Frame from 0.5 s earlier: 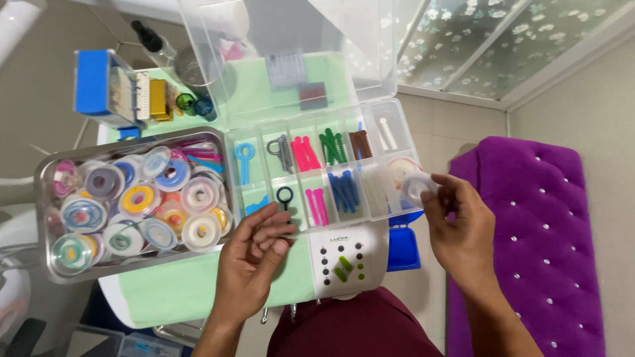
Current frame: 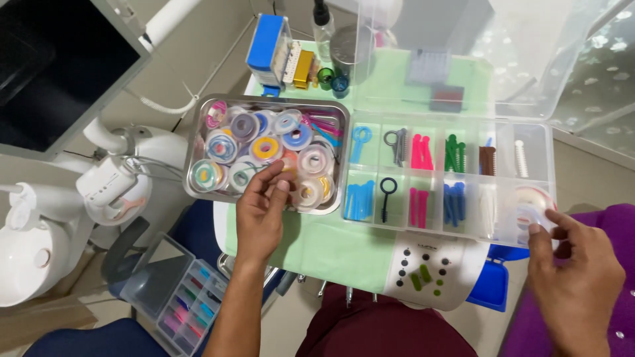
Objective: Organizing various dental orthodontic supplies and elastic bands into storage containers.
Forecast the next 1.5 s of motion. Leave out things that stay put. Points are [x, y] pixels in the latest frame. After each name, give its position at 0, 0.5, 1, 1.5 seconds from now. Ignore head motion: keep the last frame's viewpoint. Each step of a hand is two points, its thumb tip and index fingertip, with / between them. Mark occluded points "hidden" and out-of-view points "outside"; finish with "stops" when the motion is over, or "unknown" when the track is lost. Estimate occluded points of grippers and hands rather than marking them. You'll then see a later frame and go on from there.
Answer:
clear spool with yellow center: [265, 149] [268, 145] [261, 137] [300, 151]
left hand: [285, 183]/[283, 164] [280, 161]/[262, 138] [265, 139]/[255, 130] [301, 163]/[304, 153]
right hand: [536, 230]/[550, 221] [536, 227]/[548, 217] [513, 235]/[519, 229] [453, 228]/[459, 216]

